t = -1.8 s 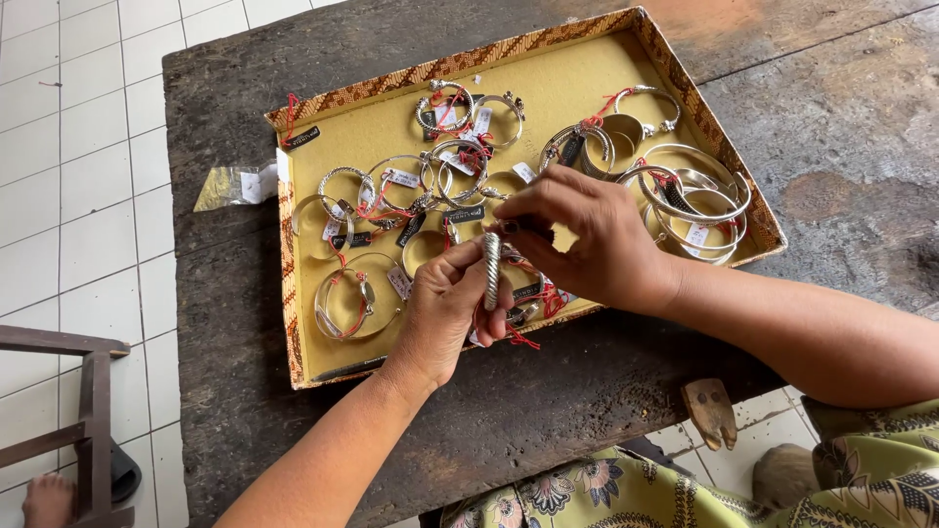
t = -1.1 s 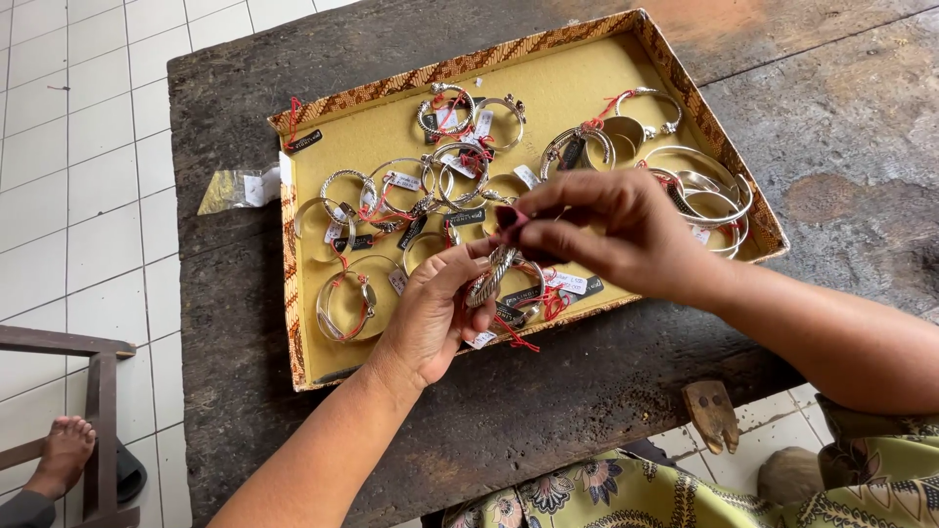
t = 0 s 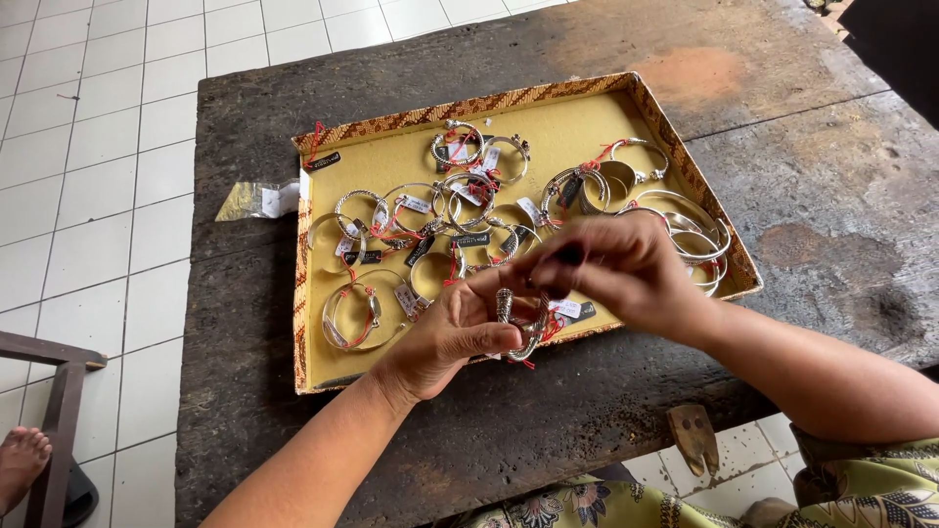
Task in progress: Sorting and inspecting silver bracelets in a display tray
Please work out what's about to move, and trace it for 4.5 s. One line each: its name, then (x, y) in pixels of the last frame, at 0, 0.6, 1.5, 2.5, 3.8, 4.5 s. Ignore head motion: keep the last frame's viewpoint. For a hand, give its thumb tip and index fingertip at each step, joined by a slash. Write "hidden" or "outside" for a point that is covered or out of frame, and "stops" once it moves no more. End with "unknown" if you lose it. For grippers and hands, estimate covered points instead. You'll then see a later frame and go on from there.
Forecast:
twisted silver cuff bracelet: (521, 320) (501, 271) (504, 281) (534, 299) (498, 239) (505, 237)
maroon polishing cloth: (562, 267) (567, 196) (523, 272) (546, 253) (549, 247) (549, 230)
left hand: (526, 339)/(544, 278) (511, 311)/(501, 221) (539, 335)/(507, 235) (551, 346)/(539, 241) (489, 275)/(470, 216) (495, 261)/(497, 254)
right hand: (533, 282)/(523, 276) (561, 204)/(559, 181) (518, 272)/(511, 279) (519, 275)/(542, 260) (536, 251)/(551, 252) (538, 235)/(539, 225)

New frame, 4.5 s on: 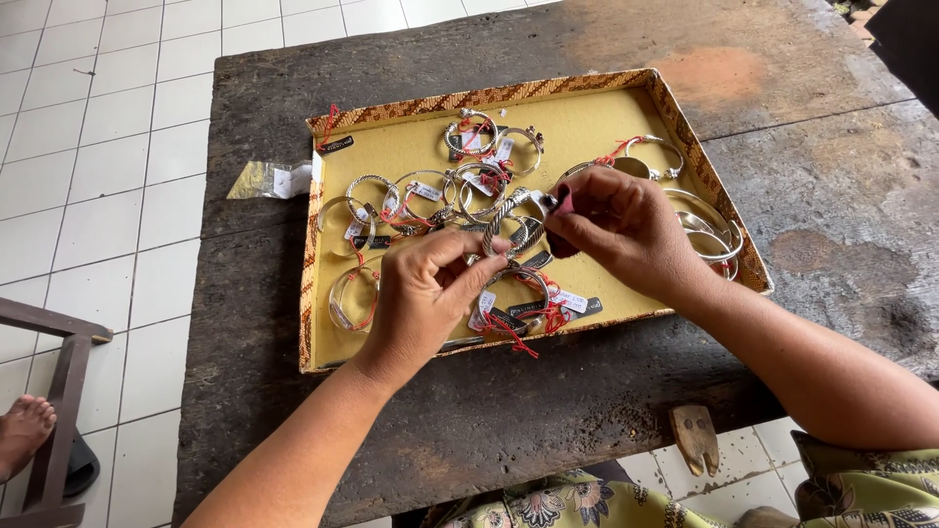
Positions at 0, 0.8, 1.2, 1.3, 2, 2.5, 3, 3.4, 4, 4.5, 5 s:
twisted silver cuff bracelet: (516, 224) (554, 256) (507, 243) (506, 243) (521, 254) (526, 281) (536, 265) (534, 276) (523, 282) (510, 256) (508, 254)
maroon polishing cloth: (560, 220) (536, 224) (541, 224) (545, 215) (559, 215) (547, 257) (556, 234) (529, 255) (526, 275) (550, 240) (538, 243)
left hand: (505, 247)/(507, 240) (533, 285)/(540, 279) (511, 262)/(516, 270) (499, 252)/(511, 252) (493, 248)/(502, 224) (502, 253)/(518, 223) (511, 265)/(534, 259) (517, 271)/(536, 269) (509, 267)/(527, 280) (481, 243)/(511, 246) (504, 256)/(517, 251)
right hand: (549, 225)/(551, 214) (521, 246)/(523, 241) (535, 233)/(521, 208) (532, 237)/(522, 218) (544, 221)/(547, 219) (534, 262)/(538, 253) (539, 236)/(553, 227) (525, 250)/(531, 252) (522, 269)/(522, 280) (537, 251)/(547, 237) (527, 240)/(519, 231)

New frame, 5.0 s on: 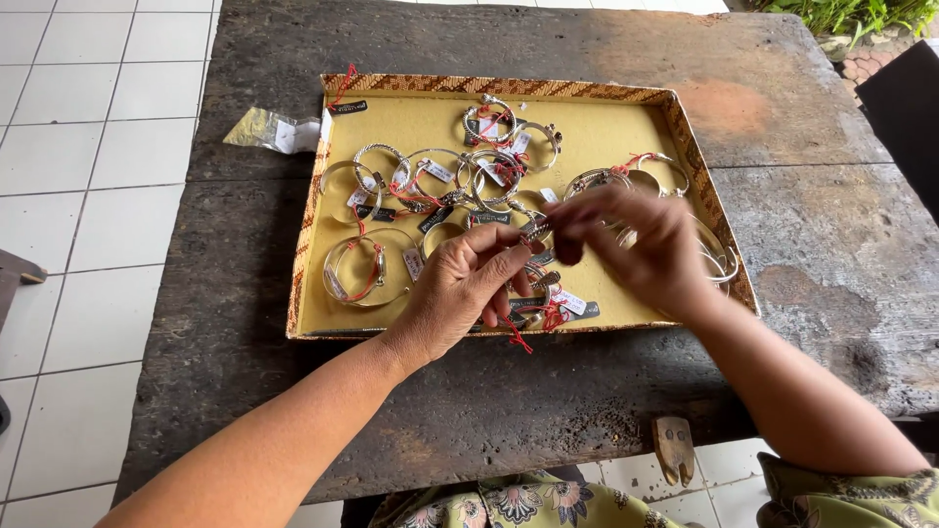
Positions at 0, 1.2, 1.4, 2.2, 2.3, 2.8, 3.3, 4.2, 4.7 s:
twisted silver cuff bracelet: (531, 246) (545, 245) (559, 272) (527, 226) (547, 243) (546, 237) (535, 239) (530, 245) (539, 235)
maroon polishing cloth: (568, 239) (580, 213) (584, 238) (560, 215) (571, 207) (582, 196) (583, 210) (579, 222) (594, 182)
left hand: (529, 247)/(538, 246) (523, 255)/(537, 256) (544, 266)/(549, 263) (509, 229)/(512, 238) (526, 249)/(530, 253) (531, 251)/(527, 242) (540, 260)/(530, 240) (515, 233)/(521, 226) (528, 249)/(525, 210)
right hand: (556, 235)/(550, 224) (575, 226)/(575, 225) (568, 243)/(579, 239) (561, 220)/(536, 183) (568, 215)/(549, 206) (588, 180)/(560, 218) (557, 230)/(559, 233) (555, 242)/(534, 231) (594, 180)/(566, 172)

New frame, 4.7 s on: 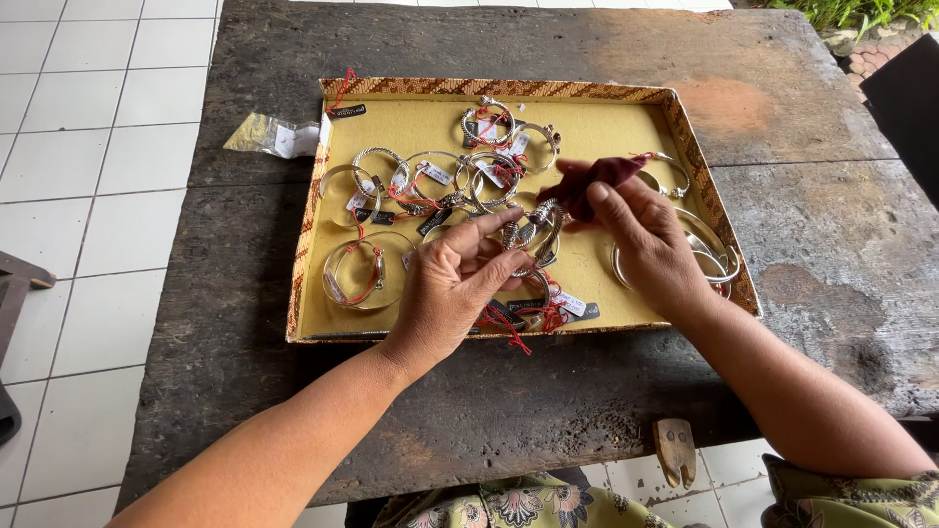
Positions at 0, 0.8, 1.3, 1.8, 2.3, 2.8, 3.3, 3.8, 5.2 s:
twisted silver cuff bracelet: (536, 238) (542, 255) (534, 281) (555, 249) (527, 251) (543, 255) (533, 250) (516, 223) (526, 282)
maroon polishing cloth: (590, 183) (580, 219) (553, 273) (601, 185) (552, 251) (576, 212) (562, 213) (586, 189) (534, 261)
left hand: (525, 251)/(522, 212) (544, 284)/(540, 257) (544, 283)/(541, 275) (541, 273)/(537, 264) (528, 252)/(526, 232) (525, 250)/(523, 215) (526, 251)/(521, 214) (494, 231)/(486, 204) (534, 251)/(524, 258)
right hand: (590, 181)/(562, 173) (566, 220)/(561, 222) (545, 287)/(537, 277) (609, 177)/(599, 186) (549, 251)/(544, 236) (576, 196)/(568, 211) (550, 231)/(545, 213) (592, 175)/(561, 184) (558, 241)/(528, 203)

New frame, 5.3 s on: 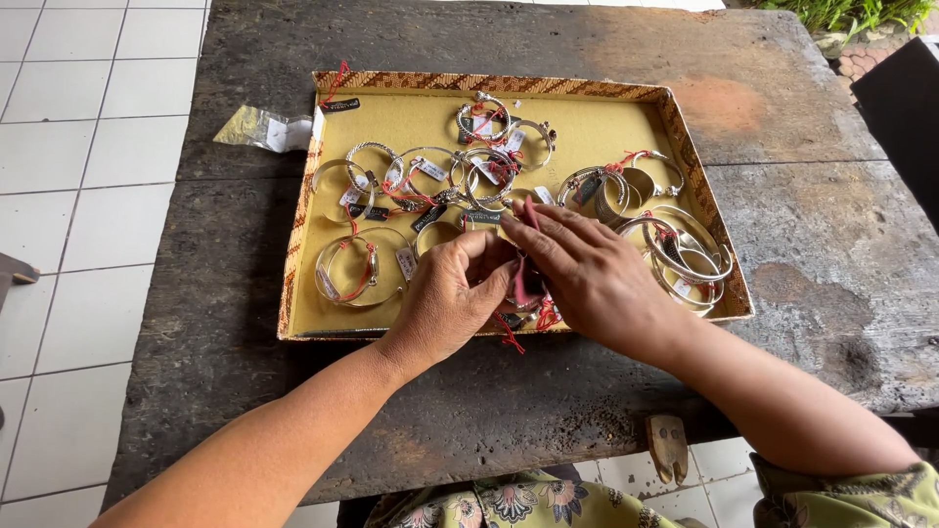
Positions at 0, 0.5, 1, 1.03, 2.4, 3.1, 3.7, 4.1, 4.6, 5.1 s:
twisted silver cuff bracelet: (521, 282) (535, 260) (520, 260) (521, 259) (544, 241) (551, 254) (533, 256) (540, 253) (533, 258) (532, 252)
maroon polishing cloth: (527, 261) (551, 237) (538, 225) (538, 224) (564, 205) (558, 211) (564, 205) (567, 209) (572, 237) (588, 204)
left hand: (528, 261)/(519, 264) (538, 272)/(530, 268) (540, 263)/(536, 272) (542, 264)/(537, 273) (547, 256)/(551, 262) (550, 285)/(543, 278) (541, 277)/(524, 289) (534, 259)/(540, 269) (514, 243)/(521, 246) (505, 231)/(519, 245)
right hand: (535, 257)/(502, 227) (542, 240)/(534, 244) (545, 270)/(516, 238) (544, 269)/(520, 241) (556, 229)/(532, 215) (557, 244)/(525, 226) (540, 236)/(526, 215) (557, 253)/(526, 231) (565, 233)/(540, 262) (584, 210)/(591, 204)

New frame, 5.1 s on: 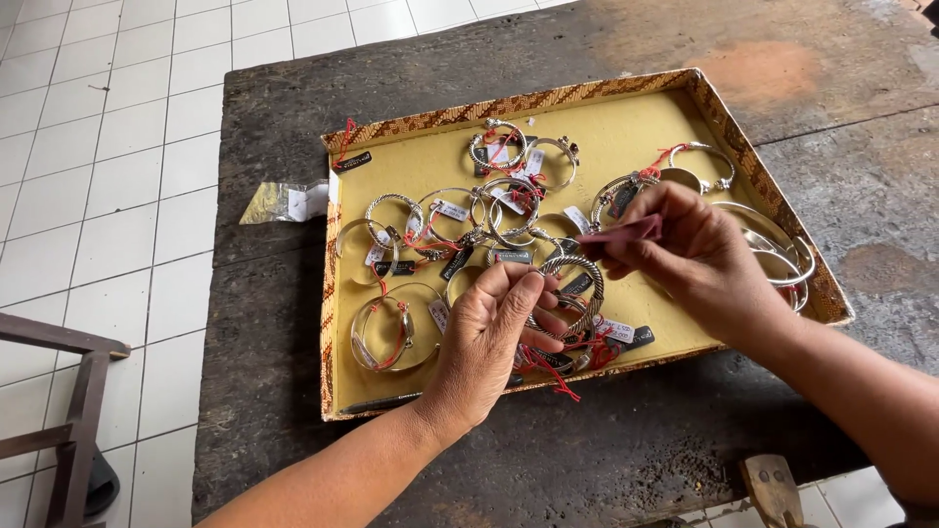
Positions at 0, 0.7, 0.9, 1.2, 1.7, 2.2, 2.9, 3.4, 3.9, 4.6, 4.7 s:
twisted silver cuff bracelet: (568, 296) (575, 314) (576, 324) (584, 331) (589, 346) (597, 325) (565, 324) (564, 322) (574, 286) (586, 291) (583, 287)
maroon polishing cloth: (622, 236) (581, 306) (594, 311) (614, 318) (624, 331) (627, 290) (590, 325) (588, 312) (612, 283) (648, 225) (638, 245)
left hand: (534, 279)/(552, 289) (583, 324)/(577, 312) (592, 333)/(569, 339) (595, 344)/(578, 334) (616, 372)/(590, 358) (578, 335)/(587, 334) (597, 349)/(588, 352) (592, 337)/(582, 347) (567, 295)/(571, 290) (552, 290)/(558, 276) (551, 287)/(558, 275)
right hand: (619, 244)/(625, 234) (587, 314)/(569, 280) (612, 328)/(576, 291) (616, 325)/(587, 301) (605, 360)/(606, 365) (617, 314)/(611, 319) (586, 319)/(579, 309) (602, 302)/(581, 284) (606, 284)/(609, 295) (663, 192)/(621, 249) (634, 240)/(603, 241)

